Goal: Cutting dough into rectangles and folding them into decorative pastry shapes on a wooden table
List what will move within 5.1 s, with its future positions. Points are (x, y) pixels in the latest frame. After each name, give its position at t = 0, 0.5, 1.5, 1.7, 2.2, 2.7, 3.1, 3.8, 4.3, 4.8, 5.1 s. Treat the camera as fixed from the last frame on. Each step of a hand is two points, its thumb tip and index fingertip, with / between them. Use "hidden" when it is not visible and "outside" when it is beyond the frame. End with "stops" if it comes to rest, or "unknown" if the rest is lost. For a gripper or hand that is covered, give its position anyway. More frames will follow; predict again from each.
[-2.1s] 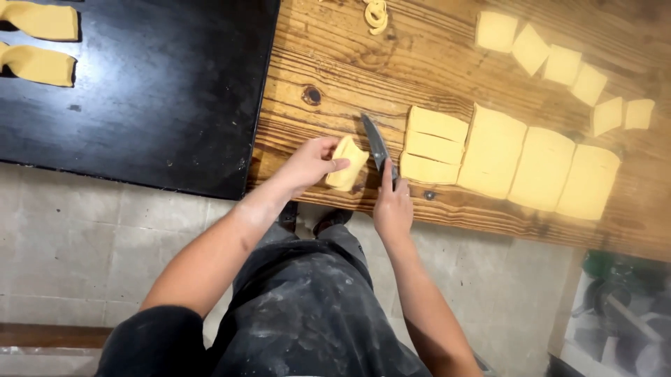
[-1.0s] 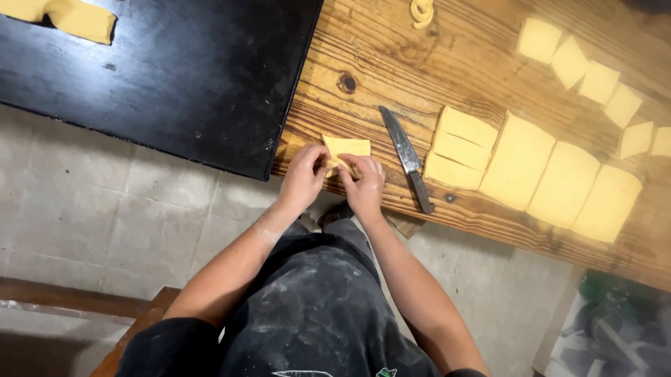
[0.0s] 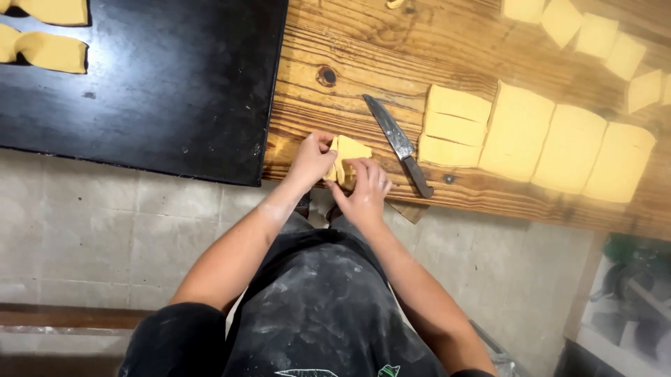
small dough piece: (347, 158) (343, 160) (338, 161) (338, 162) (343, 163) (352, 162) (351, 161) (354, 163) (358, 159) stops
left hand: (340, 154)/(335, 141) (325, 158)/(325, 145) (321, 167)/(317, 153) (320, 174)/(324, 166) (339, 161)/(338, 140) (345, 156)/(349, 142) (332, 164)/(337, 153) (348, 170)/(353, 140) (346, 166)/(346, 149) (343, 169)/(353, 162) (354, 165)/(353, 159)
right hand: (330, 184)/(346, 162) (335, 177)/(340, 170) (323, 186)/(330, 173) (335, 172)/(337, 167) (337, 190)/(345, 165) (355, 161)/(366, 137) (343, 179)/(352, 169) (344, 186)/(352, 167) (343, 183)/(352, 171) (352, 177)/(357, 173) (346, 181)/(355, 177)

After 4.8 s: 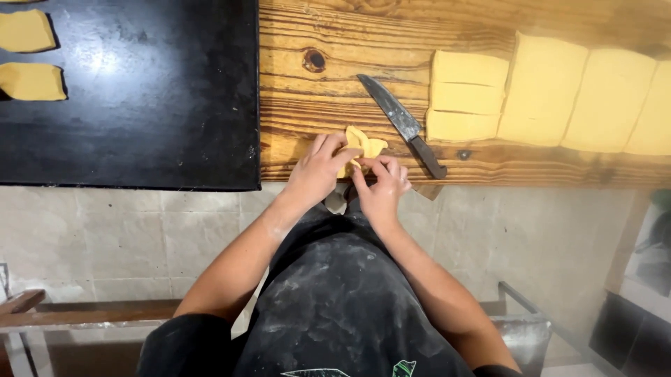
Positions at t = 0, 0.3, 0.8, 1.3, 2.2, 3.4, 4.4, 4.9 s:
small dough piece: (362, 150) (362, 150) (360, 148) (358, 153) (368, 161) outside stops
small dough piece: hidden hidden hidden hidden hidden outside (467, 78) (301, 133)
left hand: (344, 163)/(353, 154) (354, 157)/(353, 151) (346, 155)/(343, 150) (346, 156)/(347, 150) (360, 164)/(373, 139) (369, 233)/(357, 223) (342, 170)/(351, 161) (321, 112)/(311, 95)
right hand: (354, 169)/(359, 164) (348, 174)/(358, 168) (351, 167)/(356, 163) (352, 166)/(353, 157) (392, 173)/(387, 155) outside (458, 35)/outside (405, 155)/(418, 119)

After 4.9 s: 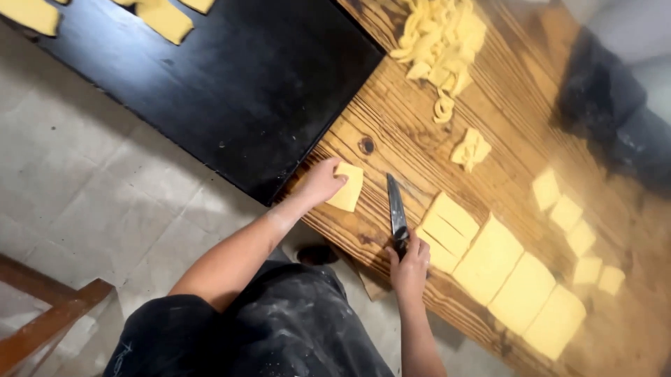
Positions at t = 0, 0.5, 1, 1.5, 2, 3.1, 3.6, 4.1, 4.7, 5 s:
kitchen knife: (398, 222) (372, 235) (354, 208) (388, 254) (364, 232) (372, 248) (370, 226) (369, 233) (369, 237) (358, 222)
left hand: (348, 181)/(345, 165) (349, 190)/(352, 163) (349, 188)/(352, 164) (357, 200)/(355, 180) (328, 181)/(334, 160) (359, 202)/(374, 168) (358, 184)/(378, 160) (353, 187)/(364, 173) (340, 181)/(343, 166) (347, 183)/(347, 168)
right hand: (386, 250)/(409, 229) (363, 247)/(377, 226) (351, 244)/(358, 210) (376, 267)/(395, 236) (358, 251)/(371, 219) (362, 259)/(382, 231) (367, 247)/(377, 216) (373, 265)/(372, 229) (364, 257)/(374, 225) (354, 245)/(361, 212)

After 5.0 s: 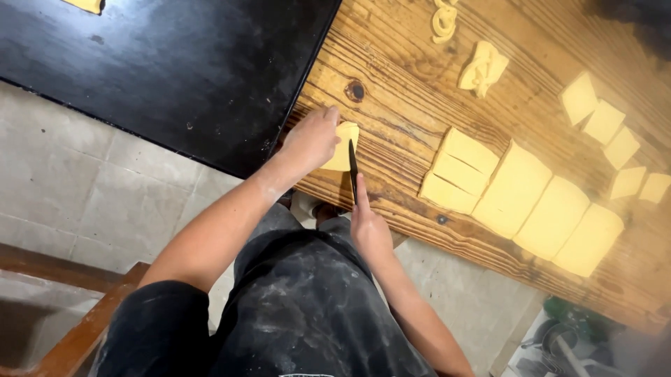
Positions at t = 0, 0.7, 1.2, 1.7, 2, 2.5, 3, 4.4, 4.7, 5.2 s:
kitchen knife: (355, 186) (384, 216) (381, 213) (372, 216) (359, 201) (359, 202) (393, 181) stops
small dough piece: (340, 147) (369, 148) (333, 156) (328, 157) (337, 156) (338, 154) (363, 145) (339, 153) (342, 152) (341, 148)
left hand: (338, 142)/(336, 124) (366, 150)/(363, 127) (327, 157)/(314, 138) (311, 149)/(303, 133) (333, 154)/(337, 129) (336, 144)/(338, 134) (365, 147)/(375, 121) (335, 152)/(323, 134) (331, 150)/(330, 145) (328, 156)/(323, 134)
right hand: (355, 211)/(357, 175) (373, 232)/(398, 199) (370, 231)/(392, 196) (363, 233)/(379, 200) (353, 227)/(362, 191) (362, 232)/(355, 191) (383, 218)/(398, 189) (348, 163)/(359, 137) (329, 176)/(343, 158) (331, 159)/(339, 154)

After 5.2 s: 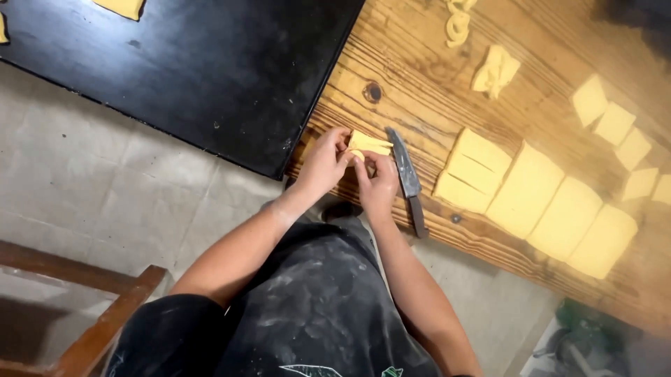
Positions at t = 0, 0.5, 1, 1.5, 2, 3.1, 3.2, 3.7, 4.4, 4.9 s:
small dough piece: (366, 148) (365, 146) (372, 154) (381, 159) (380, 160) (379, 156) (379, 161) (381, 168) stops
left hand: (353, 155)/(349, 134) (344, 152)/(350, 142) (363, 149)/(369, 118) (380, 160)/(367, 140) (359, 163)/(358, 146) (371, 162)/(369, 156) (377, 162)/(378, 140) (375, 169)/(370, 143) (362, 171)/(371, 162) (367, 174)/(373, 152)
right hand: (356, 158)/(364, 153) (350, 151)/(358, 147) (353, 177)/(364, 162) (380, 178)/(381, 163) (364, 181)/(370, 171) (369, 169)/(374, 165) (363, 176)/(388, 164) (394, 182)/(390, 172) (372, 183)/(378, 176) (373, 175)/(380, 174)

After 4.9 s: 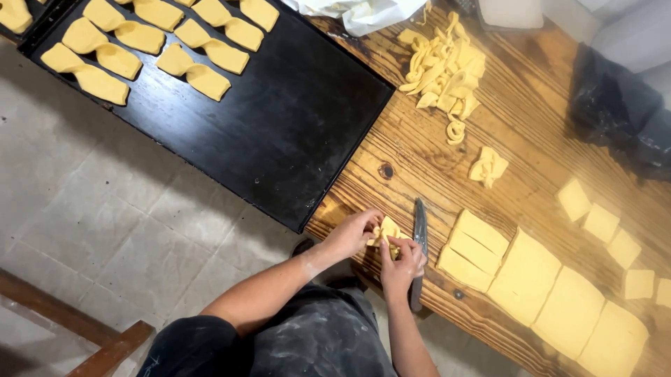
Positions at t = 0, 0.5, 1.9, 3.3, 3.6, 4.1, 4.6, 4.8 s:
left hand: (377, 238)/(384, 219) (377, 240)/(386, 217) (386, 241)/(385, 237) (383, 236)/(387, 235) (386, 239)/(389, 235) (385, 240)/(380, 236) (376, 253)/(388, 246) (375, 257)/(387, 248)
right hand: (382, 242)/(388, 241) (379, 240)/(384, 236) (390, 254)/(393, 251) (383, 244)/(388, 243) (385, 247)/(391, 245) (383, 252)/(394, 246) (403, 265)/(403, 251) (391, 253)/(398, 232)

